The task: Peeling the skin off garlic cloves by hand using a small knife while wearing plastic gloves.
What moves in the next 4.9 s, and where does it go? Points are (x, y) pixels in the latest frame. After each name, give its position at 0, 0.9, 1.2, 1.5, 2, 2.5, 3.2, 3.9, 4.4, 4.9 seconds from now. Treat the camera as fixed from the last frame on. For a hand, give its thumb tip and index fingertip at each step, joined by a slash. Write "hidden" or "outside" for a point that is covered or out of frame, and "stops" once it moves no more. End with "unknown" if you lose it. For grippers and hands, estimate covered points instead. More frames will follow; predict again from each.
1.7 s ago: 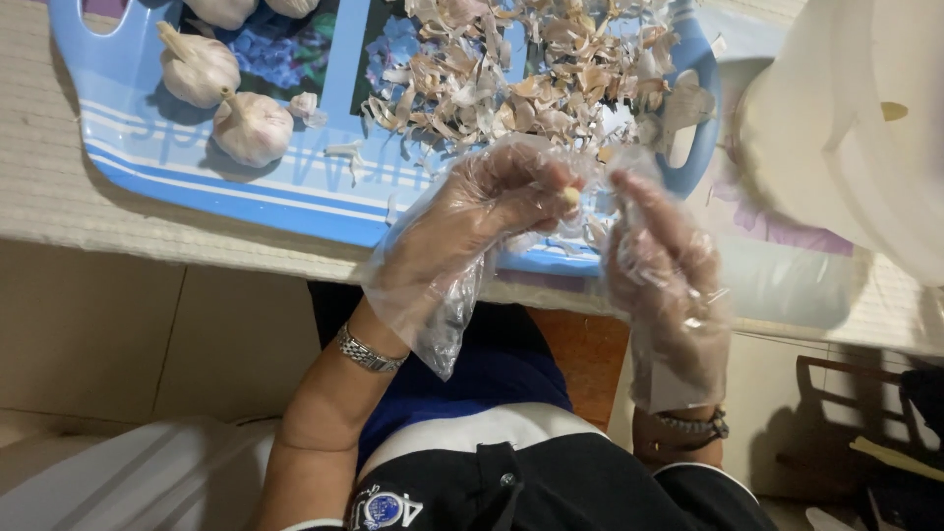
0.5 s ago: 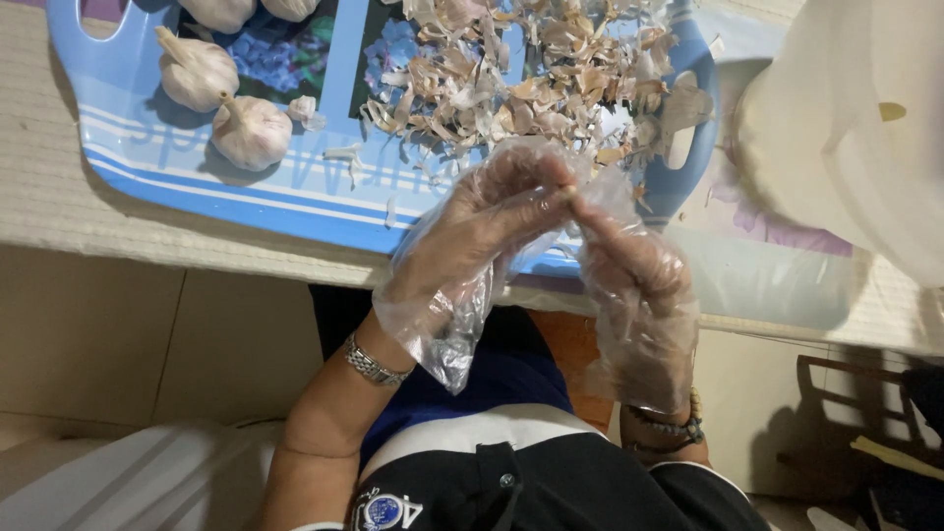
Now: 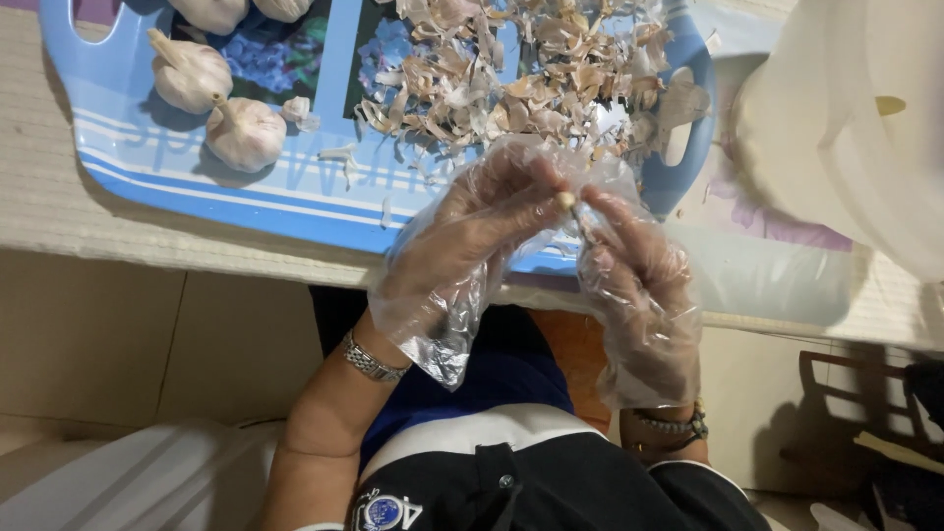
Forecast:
small paring knife: (584, 236) (595, 236) (591, 237) (589, 229) (596, 232) (593, 224) (585, 230) (595, 225) (590, 229) (612, 219)
small garlic clove: (565, 199) (569, 213) (574, 205) (574, 200) (581, 199) (571, 201) (570, 199) (576, 194) (572, 186) (558, 179)
left hand: (561, 208)/(565, 185) (565, 221)/(568, 194) (569, 220)/(567, 191) (580, 219)/(570, 196) (583, 215)/(571, 194) (571, 208)/(580, 190) (567, 215)/(567, 184) (559, 216)/(565, 186) (564, 201)/(574, 167) (549, 190)/(557, 141)
right hand: (605, 252)/(597, 190) (603, 247)/(576, 195) (607, 255)/(580, 196) (597, 251)/(582, 201) (618, 251)/(596, 189) (618, 254)/(600, 182) (596, 250)/(593, 184) (602, 248)/(590, 196) (620, 285)/(585, 188) (617, 250)/(600, 186)

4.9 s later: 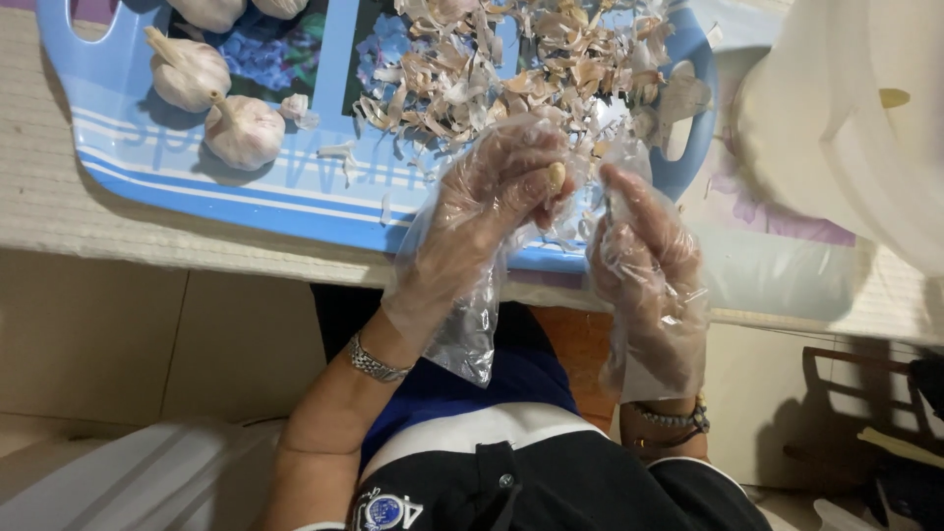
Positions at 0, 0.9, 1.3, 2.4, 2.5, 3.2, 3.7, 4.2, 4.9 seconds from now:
small paring knife: (611, 214) (586, 217) (588, 213) (586, 204) (590, 201) (622, 207) (589, 209) (595, 203) (587, 219)
small garlic clove: (556, 174) (570, 180) (566, 179) (557, 167) (556, 166) (560, 172) (569, 174) (575, 174) (562, 208)
left hand: (547, 186)/(555, 136) (491, 203)/(551, 167) (566, 208)/(558, 174) (543, 174)/(564, 133) (547, 171)/(566, 143) (546, 173)/(559, 144) (554, 177)/(564, 161) (563, 193)/(565, 171) (559, 211)/(565, 189)
right hand: (616, 245)/(598, 181) (599, 222)/(583, 169) (594, 216)/(573, 173) (599, 233)/(583, 180) (602, 235)/(589, 182) (635, 215)/(639, 171) (607, 229)/(599, 180) (607, 223)/(595, 186) (611, 261)/(585, 198)

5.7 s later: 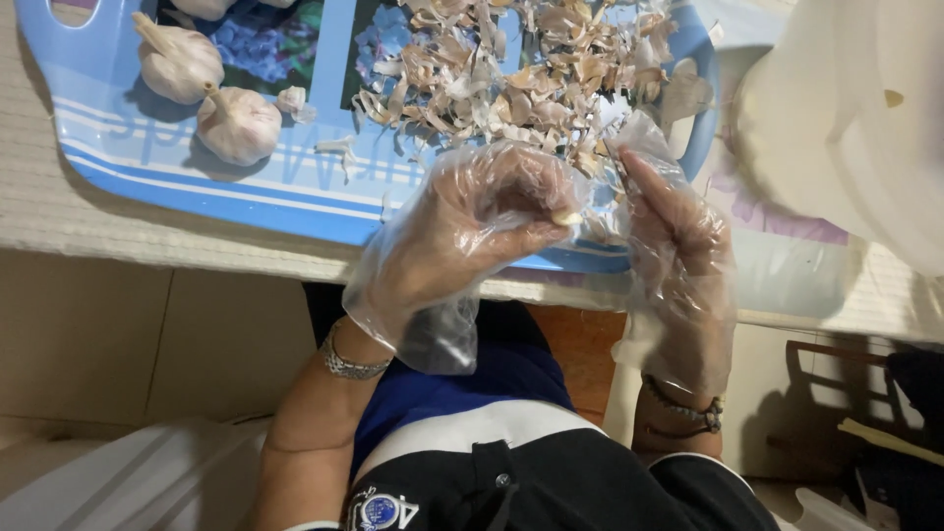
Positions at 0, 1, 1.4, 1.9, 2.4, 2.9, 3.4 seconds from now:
small paring knife: (622, 180) (692, 113) (700, 70) (674, 60) (680, 98) (702, 107) (683, 125)
right hand: (656, 213)/(632, 167) (702, 127)/(696, 99) (707, 85)/(691, 52) (694, 90)/(673, 60) (697, 125)/(684, 93) (719, 134)/(692, 91) (720, 183)/(669, 91)

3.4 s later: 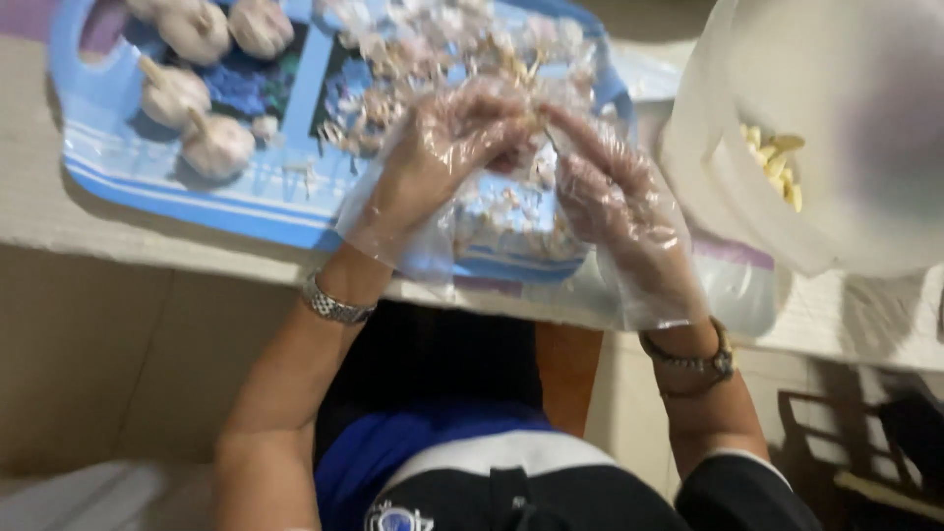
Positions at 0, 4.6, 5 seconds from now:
small paring knife: (553, 143) (502, 174) (507, 167)
slender garlic clove: (531, 119) (479, 148) (490, 159)
left hand: (516, 140)/(524, 118) (465, 169)/(493, 155) (477, 176)/(489, 157)
right hand: (580, 187)/(548, 120) (510, 199)/(495, 145) (531, 195)/(516, 171)

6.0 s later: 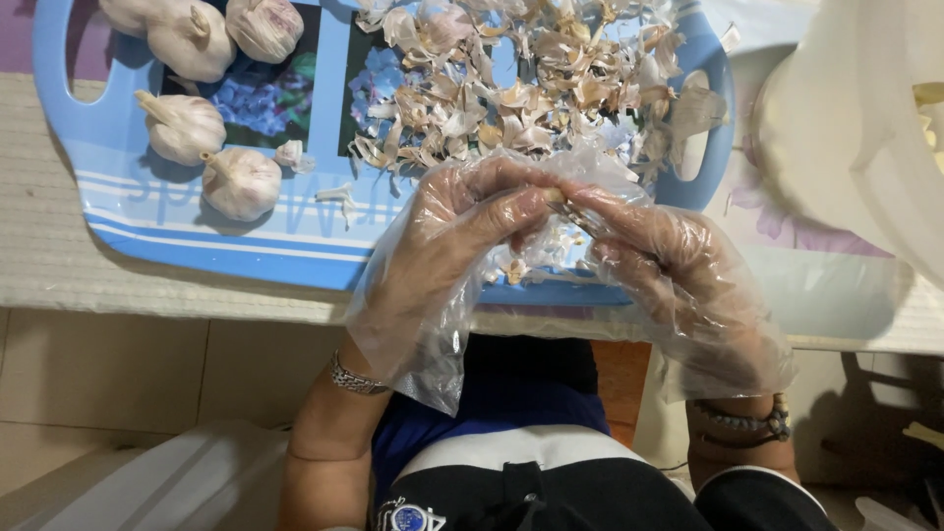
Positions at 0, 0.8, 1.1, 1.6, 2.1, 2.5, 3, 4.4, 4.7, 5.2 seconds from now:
small paring knife: (578, 220) (584, 222) (582, 226) (584, 221) (576, 217) (576, 239) (570, 249) (599, 246) stops
slender garlic clove: (550, 196) (553, 205) (556, 190) (554, 193) (549, 192) (545, 214) (542, 221) (584, 235) stops
left hand: (518, 196)/(560, 186) (537, 213)/(559, 190) (545, 208)/(558, 183) (554, 216)/(548, 190) (550, 215)/(549, 179) (538, 227)/(549, 200) (530, 233)/(543, 205) (576, 252)/(569, 220) (566, 246)/(572, 215) (577, 251)/(574, 230)
right hand: (598, 256)/(574, 197) (625, 261)/(582, 198) (603, 258)/(585, 191) (601, 252)/(579, 189) (603, 255)/(578, 189) (593, 269)/(577, 204) (593, 276)/(575, 212) (620, 269)/(612, 232) (633, 272)/(606, 220) (625, 275)/(592, 223)

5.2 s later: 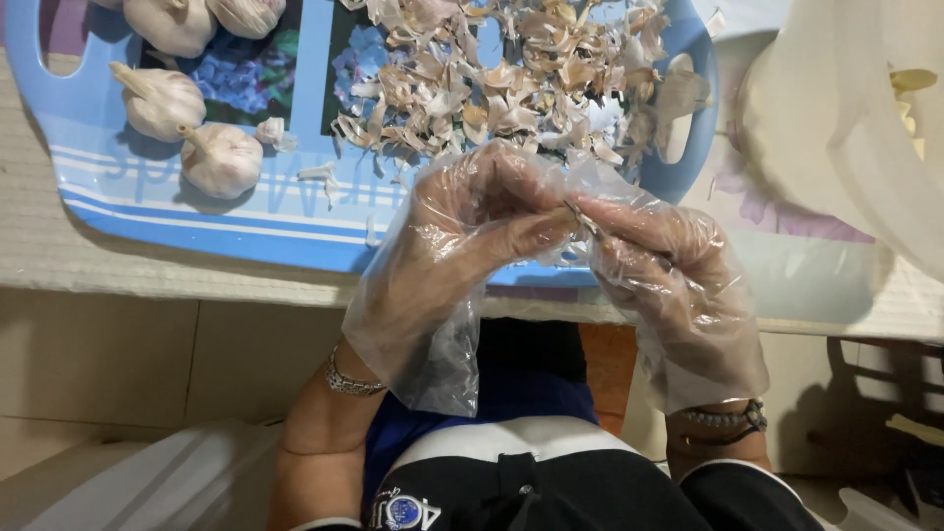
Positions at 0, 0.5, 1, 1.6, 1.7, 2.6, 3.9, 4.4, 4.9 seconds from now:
small paring knife: (588, 227) (589, 251) (569, 236) (606, 203) (622, 188) (564, 226) (557, 232) (555, 231) (563, 226)
slender garlic clove: (568, 217) (557, 236) (541, 213) (530, 231) (528, 232) (533, 195) (520, 200) (523, 202) (535, 209)
left hand: (564, 231)/(561, 210) (554, 236)/(551, 219) (532, 223)/(538, 208) (524, 248)/(533, 211) (520, 246)/(536, 214) (526, 208)/(519, 191) (511, 207)/(510, 196) (521, 210)/(510, 202) (527, 214)/(529, 195)
right hand: (612, 256)/(581, 206) (643, 299)/(570, 218) (583, 254)/(566, 220) (624, 248)/(596, 185) (629, 222)/(606, 160) (571, 248)/(545, 190) (564, 259)/(548, 206) (569, 260)/(555, 207) (588, 262)/(560, 199)

